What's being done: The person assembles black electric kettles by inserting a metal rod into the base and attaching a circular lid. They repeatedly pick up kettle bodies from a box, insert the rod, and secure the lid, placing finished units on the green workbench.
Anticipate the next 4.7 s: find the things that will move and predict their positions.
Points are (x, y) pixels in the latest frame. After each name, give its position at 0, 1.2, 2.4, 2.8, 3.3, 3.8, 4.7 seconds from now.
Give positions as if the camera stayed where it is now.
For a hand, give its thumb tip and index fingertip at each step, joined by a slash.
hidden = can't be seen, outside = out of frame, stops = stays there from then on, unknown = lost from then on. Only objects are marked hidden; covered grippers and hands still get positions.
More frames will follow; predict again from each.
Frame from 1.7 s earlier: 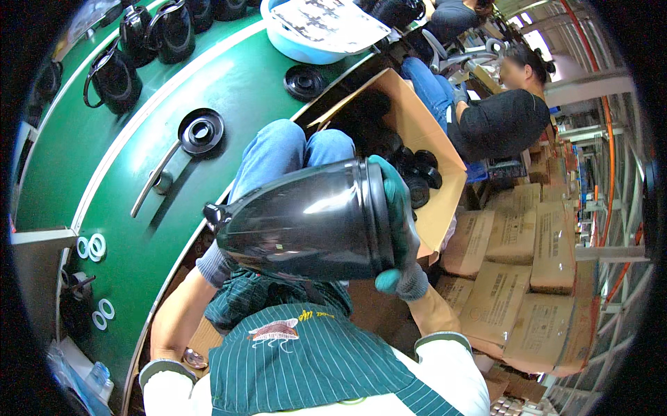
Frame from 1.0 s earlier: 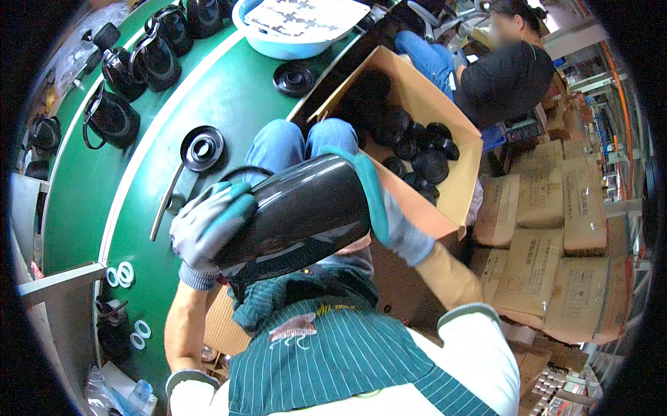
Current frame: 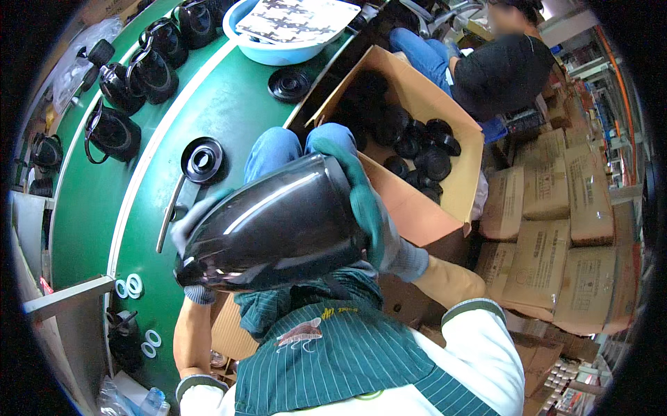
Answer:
black kettle: (273, 226) (326, 217) (298, 216) (298, 208) (295, 230) (288, 272) (341, 182)
left hand: (219, 226)/(214, 196) (283, 250)/(293, 154) (203, 215)/(229, 196) (203, 218)/(205, 191) (291, 212)/(307, 196) (279, 246)/(282, 231) (303, 198)/(338, 193)
right hand: (352, 205)/(321, 154) (328, 221)/(326, 185) (361, 260)/(356, 158) (359, 206)/(349, 182) (314, 294)/(380, 212) (342, 301)/(354, 237) (381, 160)/(393, 134)

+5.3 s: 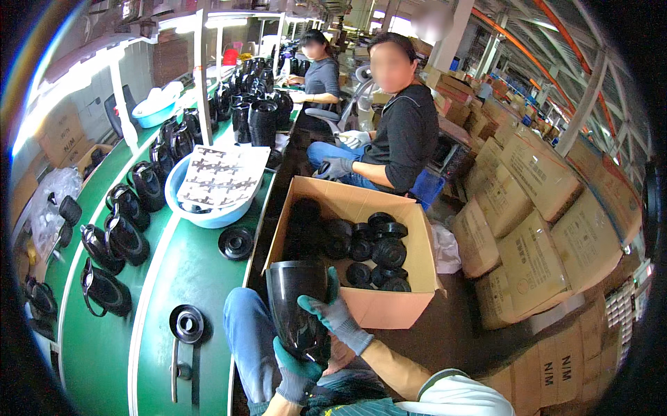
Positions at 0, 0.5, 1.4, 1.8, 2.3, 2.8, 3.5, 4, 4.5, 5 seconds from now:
black kettle: (299, 307) (295, 309) (284, 359) (281, 366) (291, 374) (291, 374) (291, 374) (291, 374) (292, 366) (282, 344)
metal T-handle socket wrench: (178, 371) (178, 371) (177, 368) (242, 336) (274, 343) (286, 353) (272, 357) (280, 358) (210, 352) (184, 375)
left hand: (277, 335)/(304, 321) (279, 336)/(303, 323) (186, 376)/(165, 365) (244, 362)/(229, 329) (302, 359)/(260, 343) (291, 376)/(270, 352) (265, 320)/(269, 314) (300, 301)/(305, 299) (174, 353)/(198, 348) (220, 393)/(184, 383)
right hand: (311, 295)/(334, 266) (299, 303)/(324, 269) (295, 391)/(306, 323) (299, 396)/(296, 336) (262, 313)/(248, 305) (311, 328)/(287, 331) (329, 403)/(328, 386) outside (305, 392)/(295, 337) (307, 348)/(301, 308)

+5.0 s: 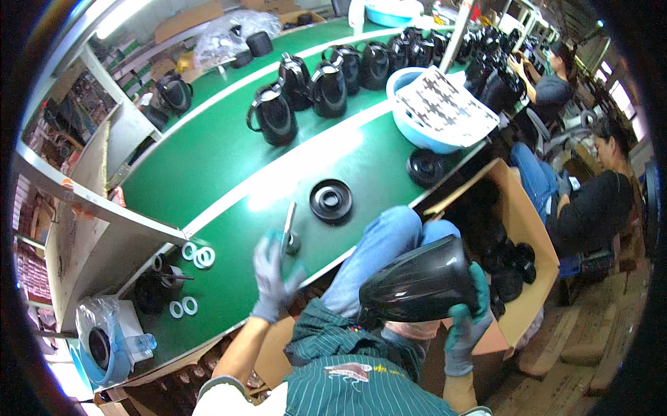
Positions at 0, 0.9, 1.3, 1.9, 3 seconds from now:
black kettle: (417, 283) (238, 130) stops
open cardboard box of black lids: (498, 250) (498, 250) (498, 250) (504, 262) (490, 251)
left hand: (308, 276)/(285, 244) (233, 130)/(218, 113) (342, 205)/(340, 170) (460, 312)/(480, 292) (457, 294)/(456, 289)
right hand: (448, 306)/(463, 268) (444, 310)/(433, 296) (422, 334)/(416, 324) (461, 363)/(473, 365) (497, 332)/(495, 336)

